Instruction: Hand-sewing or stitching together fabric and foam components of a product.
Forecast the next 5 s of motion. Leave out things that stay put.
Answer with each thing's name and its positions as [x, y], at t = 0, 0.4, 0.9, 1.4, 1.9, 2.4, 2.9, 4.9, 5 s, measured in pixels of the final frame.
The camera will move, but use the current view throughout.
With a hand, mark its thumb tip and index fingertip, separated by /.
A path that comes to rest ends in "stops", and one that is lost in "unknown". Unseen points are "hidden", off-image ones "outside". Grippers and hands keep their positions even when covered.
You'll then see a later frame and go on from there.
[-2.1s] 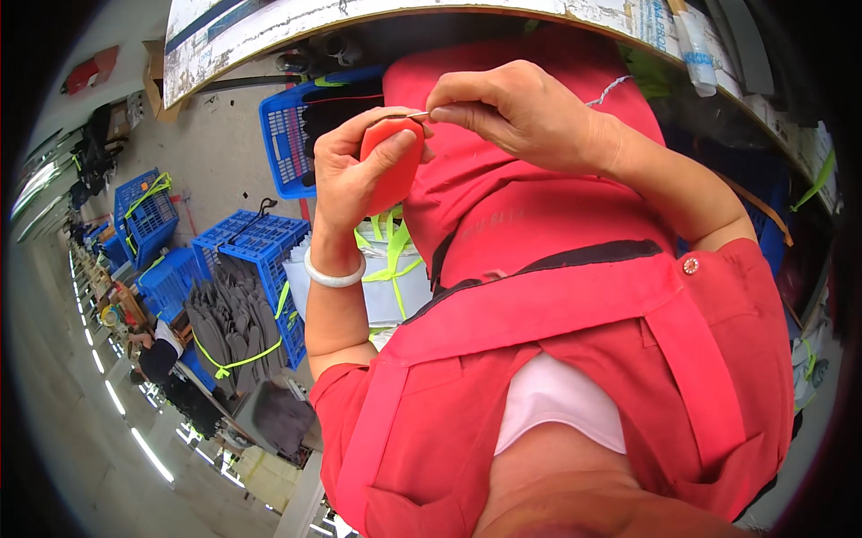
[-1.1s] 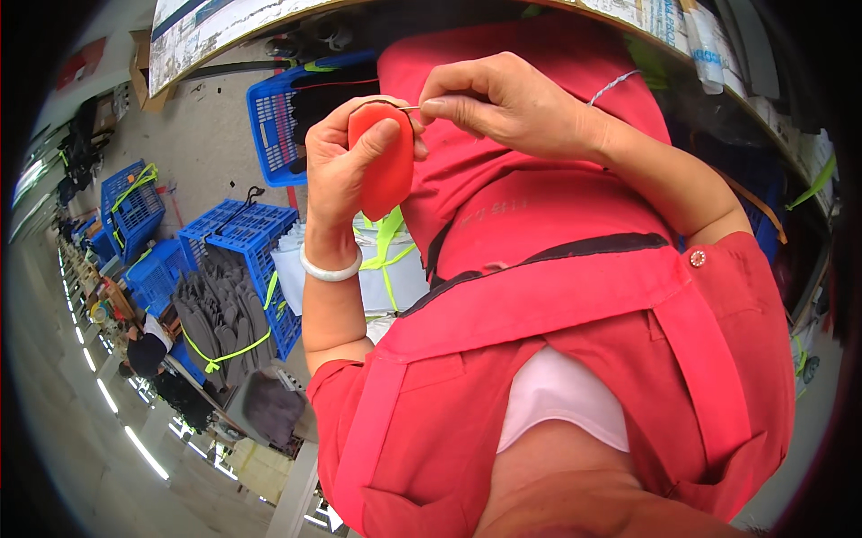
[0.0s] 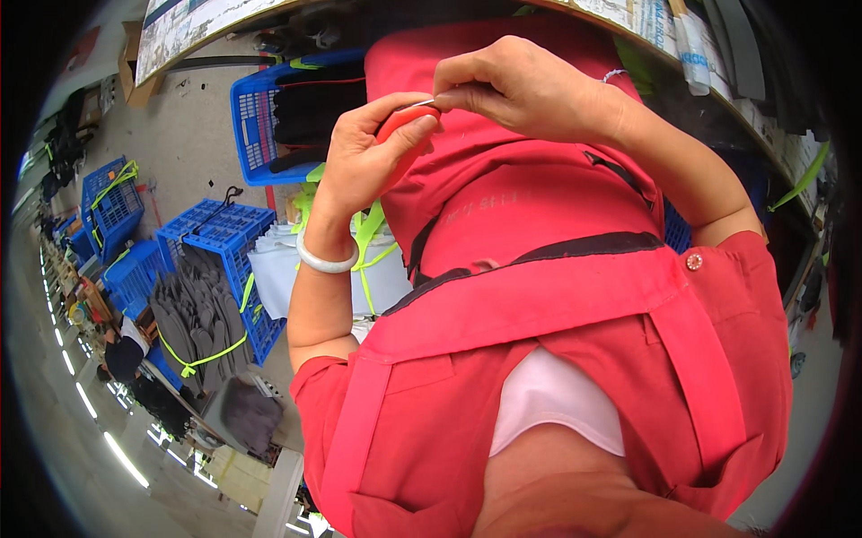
black and red padded strap: [407, 145] [417, 149] [398, 179] [409, 190] stops
thin metal needle: [426, 102] [432, 111] [440, 47] [442, 50] [444, 52] [446, 54] [436, 88] [442, 97] [442, 97]
left hand: [430, 121]/[436, 103] [438, 126]/[443, 120] [431, 142]/[438, 77] [457, 120]/[452, 107] [452, 111]/[446, 101] [421, 91]/[430, 78] [420, 99]/[427, 86] [435, 113]/[439, 98] [437, 114]/[440, 100]
right hand: [447, 101]/[450, 92] [442, 105]/[450, 111] [457, 59]/[457, 60] [436, 82]/[451, 83] [435, 50]/[455, 68] [454, 64]/[462, 64] [447, 93]/[452, 97] [451, 99]/[459, 93] [451, 100]/[460, 95]

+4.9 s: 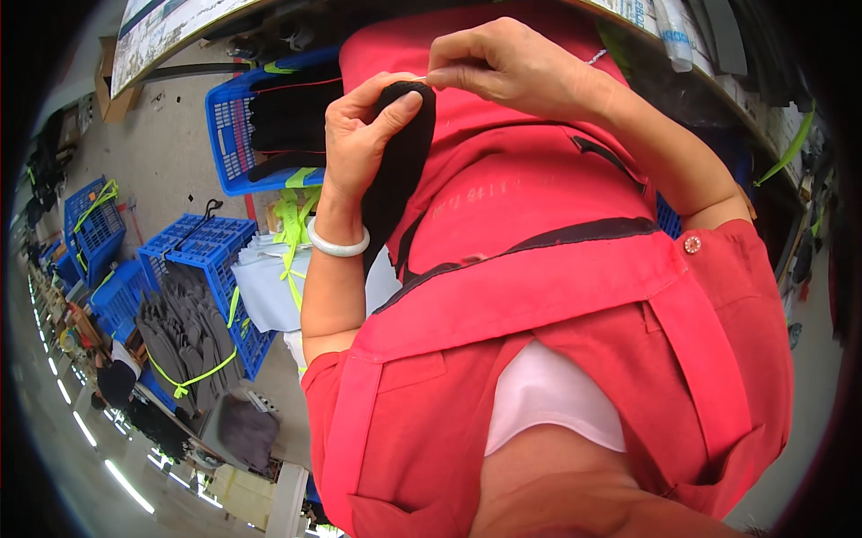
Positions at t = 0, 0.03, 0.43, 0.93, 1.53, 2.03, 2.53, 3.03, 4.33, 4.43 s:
black and red padded strap: [393, 182] [393, 182] [402, 178] [396, 177] [397, 173] [388, 165] [255, 94] [267, 94] [268, 128] [267, 128]
thin metal needle: [424, 78] [424, 78] [429, 78] [430, 69] [440, 43] hidden hidden hidden hidden hidden
left hand: [417, 96]/[420, 82] [419, 97]/[422, 83] [429, 99]/[433, 89] [412, 91]/[415, 79] [414, 84]/[415, 68] [423, 134]/[417, 120] [277, 89]/[288, 83] [370, 122]/[371, 108] [322, 90]/[341, 73] [329, 86]/[345, 70]
right hand: [434, 79]/[442, 74] [434, 80]/[442, 76] [436, 83]/[445, 99] [440, 75]/[456, 84] [453, 40]/[455, 37] outside/[397, 0] [355, 143]/[375, 148] [365, 115]/[376, 109] [373, 83]/[365, 79] [371, 84]/[365, 81]

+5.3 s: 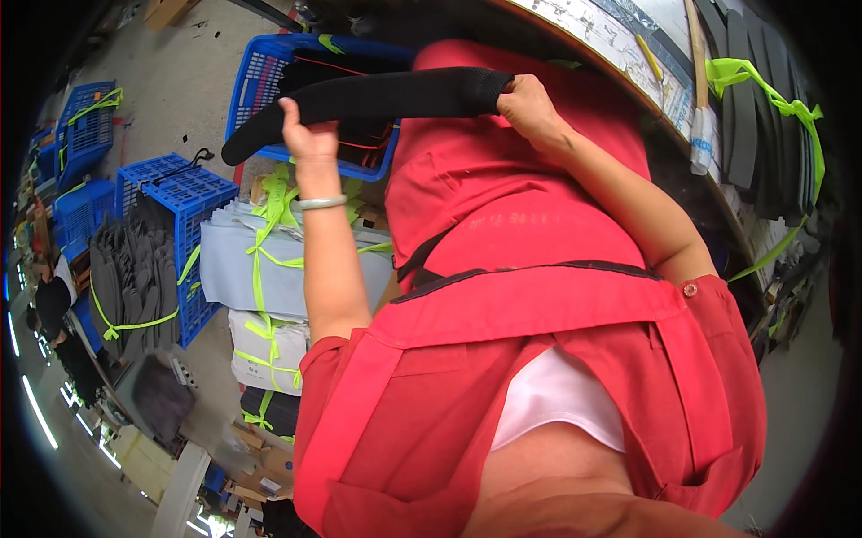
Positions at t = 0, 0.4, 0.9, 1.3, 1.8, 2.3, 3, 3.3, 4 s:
black and red padded strap: [370, 95] [375, 108] [377, 114] [338, 86] [331, 89] [327, 103] [407, 85] [265, 46] [415, 72]
left hand: [282, 98]/[306, 86] [274, 106]/[290, 98] [281, 101]/[298, 93] [401, 99]/[413, 96] [415, 129]/[420, 117] [373, 104]/[386, 100] [364, 106]/[342, 71] outside [379, 43]/[388, 32]
right hand: [488, 99]/[481, 101] [481, 114]/[471, 107] [483, 123]/[475, 120] [461, 74]/[472, 81] [414, 107]/[423, 116] [423, 111]/[431, 129] [463, 49]/[463, 43] unknown

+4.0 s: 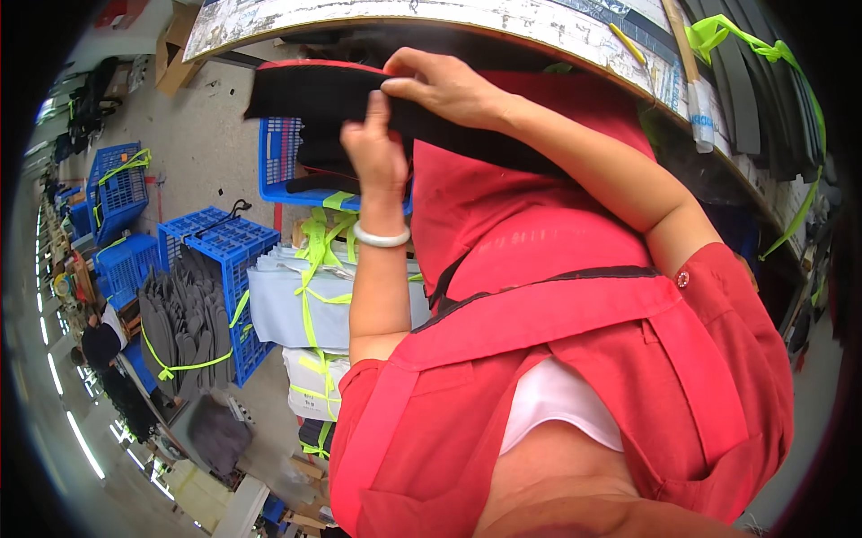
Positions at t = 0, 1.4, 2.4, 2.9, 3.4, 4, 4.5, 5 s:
black and red padded strap: [411, 114] [512, 89] [352, 144] [374, 168] [354, 115] [352, 166] [350, 157] hidden
red and black fabric sleeve: hidden hidden outside outside outside outside outside [545, 34]
left hand: [372, 94]/[379, 81] [402, 153]/[407, 148] [343, 120]/[353, 114] [313, 129]/[318, 130] [413, 149]/[418, 138] [421, 172]/[425, 169] [399, 173]/[402, 167] [351, 22]/[386, 7]
right hand: [390, 82]/[395, 76] [413, 153]/[426, 143] [444, 188]/[458, 194] [472, 205]/[487, 208] [423, 149]/[448, 154] [434, 141]/[435, 148] outside [584, 87]/[583, 83]

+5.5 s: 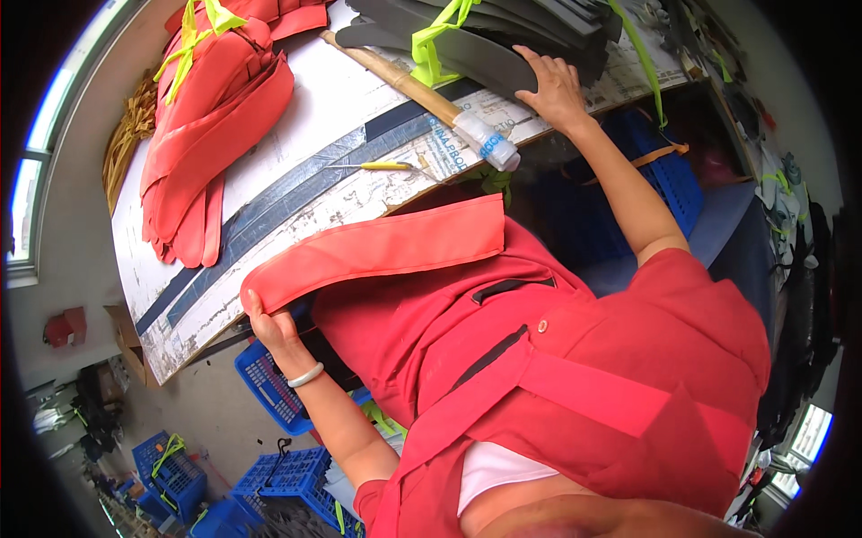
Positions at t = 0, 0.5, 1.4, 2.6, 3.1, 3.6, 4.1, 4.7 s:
red and black fabric sleeve: [374, 247] [375, 246] [324, 258] [297, 414] [329, 382] [328, 391] [343, 371] [339, 368]
grey foam strip: [465, 54] [462, 52] [351, 266] [384, 329] [392, 322] [396, 334] [413, 323] [412, 323]
left hand: [249, 290]/[252, 276] [250, 288]/[250, 274] [237, 301]/[246, 278] [268, 378]/[271, 340] [276, 377]/[278, 337] [286, 372]/[290, 337] [334, 359]/[336, 344] [336, 361]/[341, 342]
right hand: [524, 83]/[518, 46] [511, 74]/[519, 56] [461, 257]/[416, 222] [292, 347]/[293, 325] [302, 346]/[306, 325] [306, 360]/[305, 343] [338, 367]/[340, 349] [345, 370]/[344, 352]

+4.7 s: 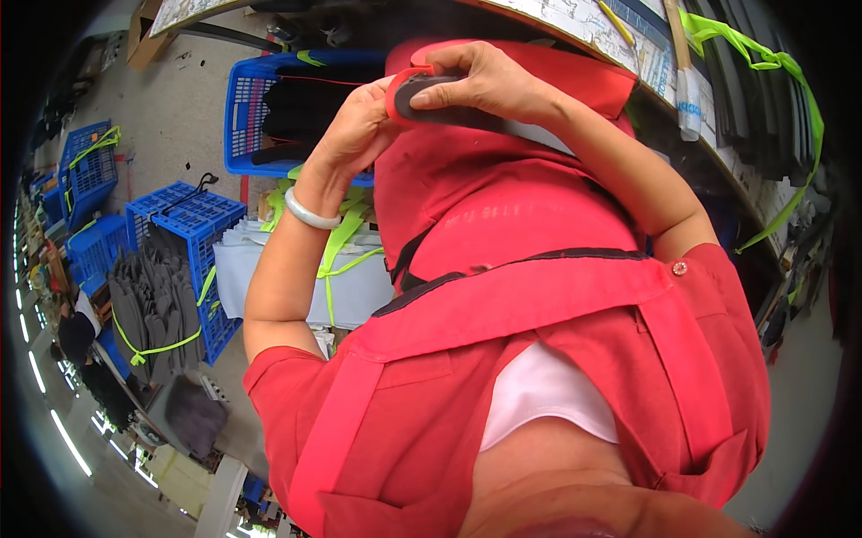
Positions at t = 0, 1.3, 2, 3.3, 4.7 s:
red and black fabric sleeve: [545, 67] [461, 36] [293, 8] [409, 57] [371, 63]
grey foam strip: [532, 133] [576, 119] [527, 126] [536, 145] [523, 143]
left hand: [408, 93]/[429, 83] [417, 83]/[416, 78] [285, 148]/[279, 19] [389, 39]/[413, 33] [378, 46]/[408, 41]
right hand: [418, 106]/[426, 93] [435, 85]/[437, 72] [361, 23]/[344, 11] [448, 98]/[419, 69] [441, 106]/[416, 88]

